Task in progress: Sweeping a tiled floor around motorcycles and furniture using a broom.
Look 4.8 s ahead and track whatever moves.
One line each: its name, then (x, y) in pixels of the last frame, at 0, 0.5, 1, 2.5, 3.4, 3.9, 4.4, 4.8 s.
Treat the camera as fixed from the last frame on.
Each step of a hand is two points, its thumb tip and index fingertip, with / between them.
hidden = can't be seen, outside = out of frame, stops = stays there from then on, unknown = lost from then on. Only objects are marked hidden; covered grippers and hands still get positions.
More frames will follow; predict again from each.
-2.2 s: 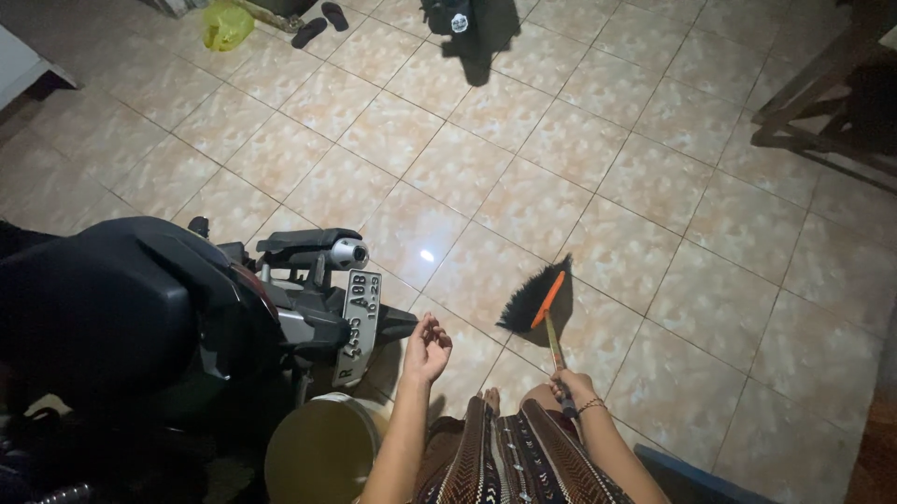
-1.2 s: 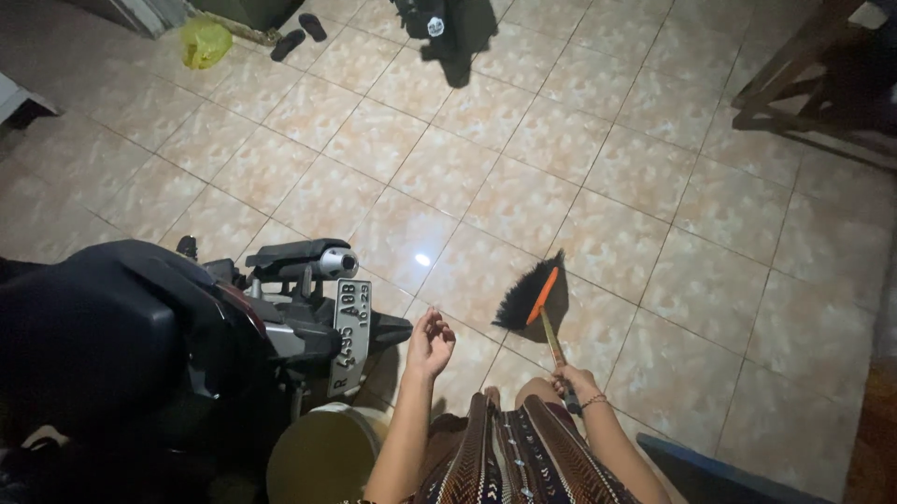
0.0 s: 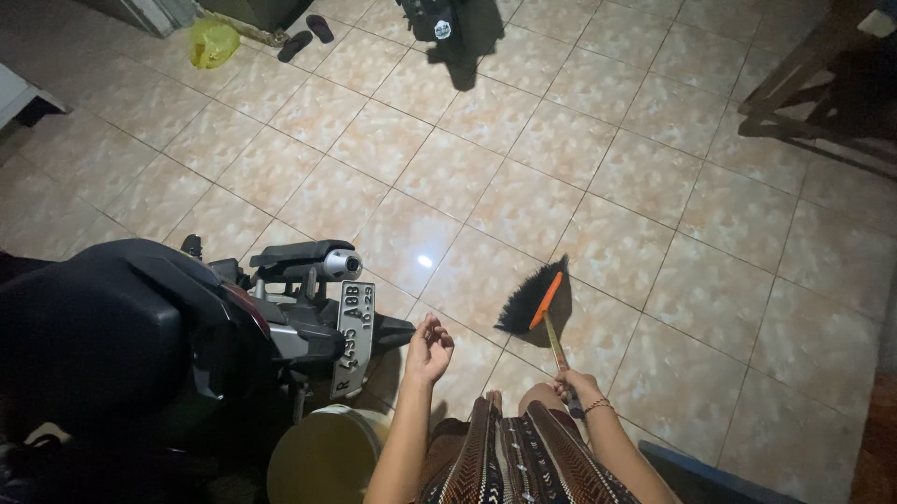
broom with orange head and black bristles: (548, 321) (548, 320) (548, 321) (546, 321) (501, 271) (421, 240) (501, 185) (450, 81)
left hand: (429, 316)/(429, 311) (430, 318)/(430, 313) (431, 316)/(432, 316) (432, 319)/(432, 317) (417, 320)/(417, 319) (378, 290)/(381, 290) (349, 198)/(352, 200) (320, 169)/(324, 169)
right hand: (557, 375)/(554, 380) (554, 376)/(554, 381) (556, 377)/(555, 381) (554, 380)/(553, 383) (526, 346)/(528, 352) (476, 280)/(478, 285) (510, 202)/(509, 206) (467, 121)/(471, 125)

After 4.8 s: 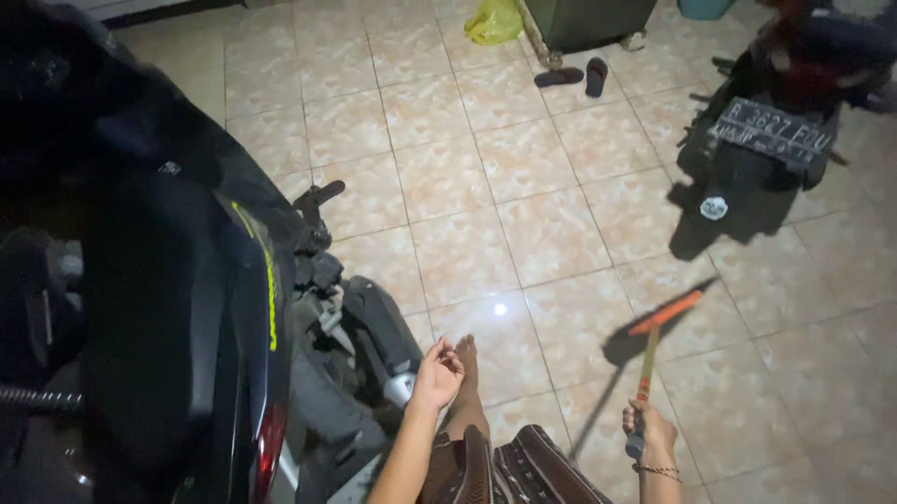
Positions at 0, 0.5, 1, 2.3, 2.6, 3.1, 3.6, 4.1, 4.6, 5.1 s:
broom with orange head and black bristles: (653, 340) (529, 207) (457, 145) (309, 3) outside outside outside outside outside outside
left hand: (441, 336)/(444, 339) (403, 197)/(406, 201) (342, 175)/(344, 176) (212, 33)/(214, 33) (191, 12)/(194, 10) outside outside outside outside outside
right hand: (631, 398)/(630, 406) (544, 263)/(547, 268) (484, 182)/(483, 187) (333, 28)/(334, 36) (306, 10)/(308, 19) outside outside outside outside outside

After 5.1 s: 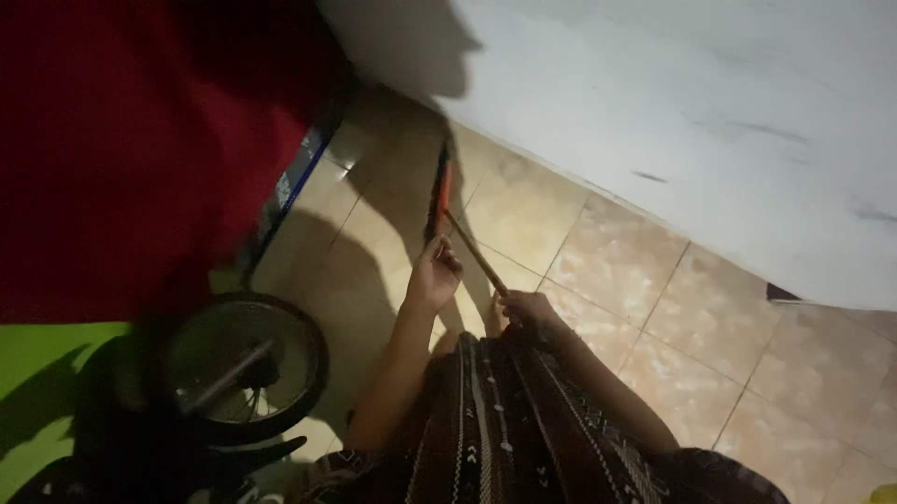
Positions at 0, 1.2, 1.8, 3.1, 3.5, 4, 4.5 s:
broom with orange head and black bristles: (455, 224) (605, 271) (476, 174) (562, 237) (652, 332) (716, 371) (668, 262)
left hand: (435, 236)/(442, 241) (459, 133)/(460, 136) (519, 193)/(523, 195) (599, 267)/(602, 272) (669, 253)/(671, 258) (719, 251)/(723, 255) (746, 234)/(751, 237)
right hand: (503, 296)/(499, 298) (555, 288)/(552, 295) (446, 282)/(453, 279) (519, 321)/(519, 317) (595, 374)/(585, 374) (635, 382)/(629, 380) (644, 316)/(639, 312)

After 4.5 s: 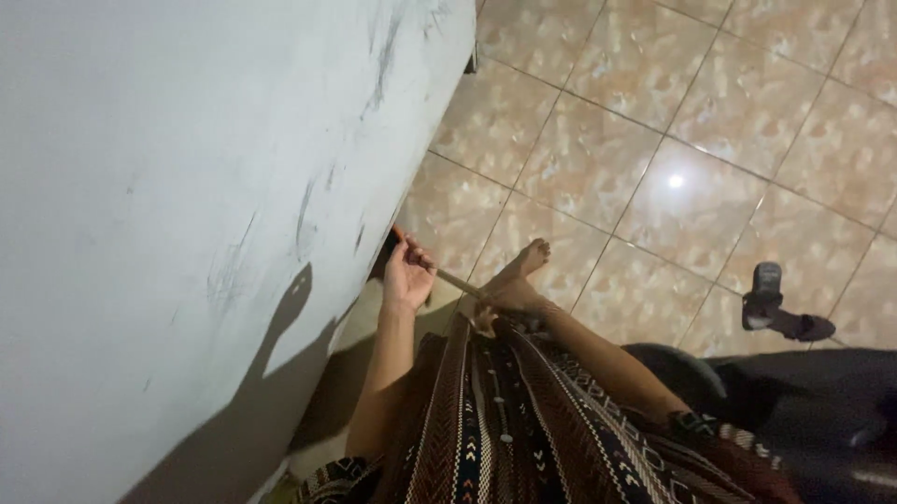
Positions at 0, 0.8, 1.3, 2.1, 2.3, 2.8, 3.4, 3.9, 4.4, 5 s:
broom with orange head and black bristles: (439, 273) (615, 114) (531, 137) (684, 151) (634, 186) (574, 199) (597, 176) (718, 96) (744, 103) (717, 121)
left hand: (405, 239)/(408, 234) (477, 179)/(483, 174) (556, 123)/(563, 122) (530, 115)/(539, 116) (524, 117)/(532, 121) (523, 113)/(531, 112) (533, 85)/(540, 89) (567, 77)/(577, 77) (558, 67)/(567, 66) (541, 64)/(551, 60)
right hand: (493, 298)/(490, 298) (615, 173)/(618, 179) (589, 240)/(584, 236) (645, 253)/(650, 250) (627, 272)/(629, 273) (570, 251)/(585, 252) (603, 239)/(604, 248) (712, 194)/(707, 200) (715, 196)/(707, 192) (671, 203)/(665, 207)

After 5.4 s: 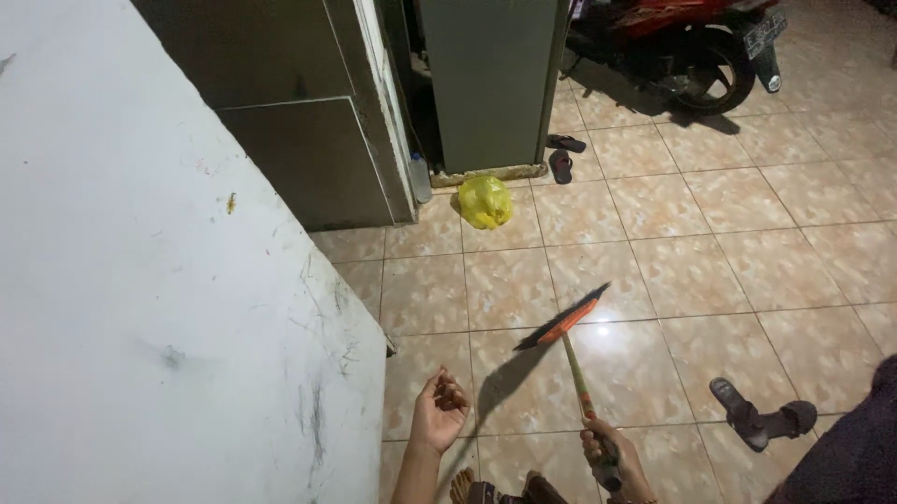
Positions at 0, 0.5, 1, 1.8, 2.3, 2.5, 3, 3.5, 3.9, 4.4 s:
broom with orange head and black bristles: (569, 347) (571, 342) (554, 320) (419, 360) (543, 384) (581, 355) (461, 340) (541, 327) (530, 286) (417, 284)
left hand: (436, 373)/(443, 366) (446, 362)/(449, 376) (439, 364)/(446, 350) (423, 362)/(435, 354) (447, 362)/(455, 351) (450, 369)/(456, 358) (447, 363)/(451, 350) (431, 374)/(435, 363) (428, 364)/(432, 352) (414, 282)/(419, 272)
right hand: (590, 418)/(591, 425) (592, 412)/(593, 418) (595, 405)/(592, 412) (482, 425)/(482, 430) (585, 435)/(578, 433) (590, 404)/(595, 414) (528, 404)/(524, 401) (570, 363)/(575, 371) (544, 344)/(543, 344) (474, 318)/(473, 325)

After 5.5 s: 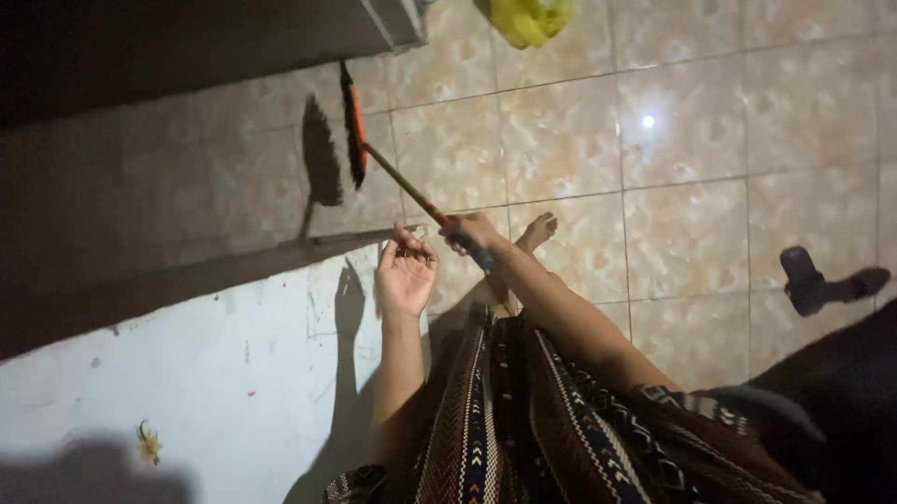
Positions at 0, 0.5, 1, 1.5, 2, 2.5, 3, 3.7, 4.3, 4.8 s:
broom with orange head and black bristles: (380, 160) (514, 130) (679, 61) (667, 158) (806, 135) (705, 385) (709, 225) (807, 331) (795, 240) outside
left hand: (393, 239)/(400, 227) (410, 162)/(417, 150) (515, 100)/(524, 90) (594, 80)/(607, 71) (703, 71)/(721, 68) (787, 132)/(800, 138) (753, 83)/(766, 86) (792, 65)/(805, 69) (880, 116)/(891, 116) outside
right hand: (443, 230)/(441, 227) (579, 183)/(577, 188) (655, 168)/(653, 167) (667, 226)/(664, 230) (688, 255)/(701, 248) (615, 352)/(611, 357) (654, 244)/(645, 246) (707, 326)/(706, 328) (738, 250)/(729, 255) (833, 307)/(836, 307)

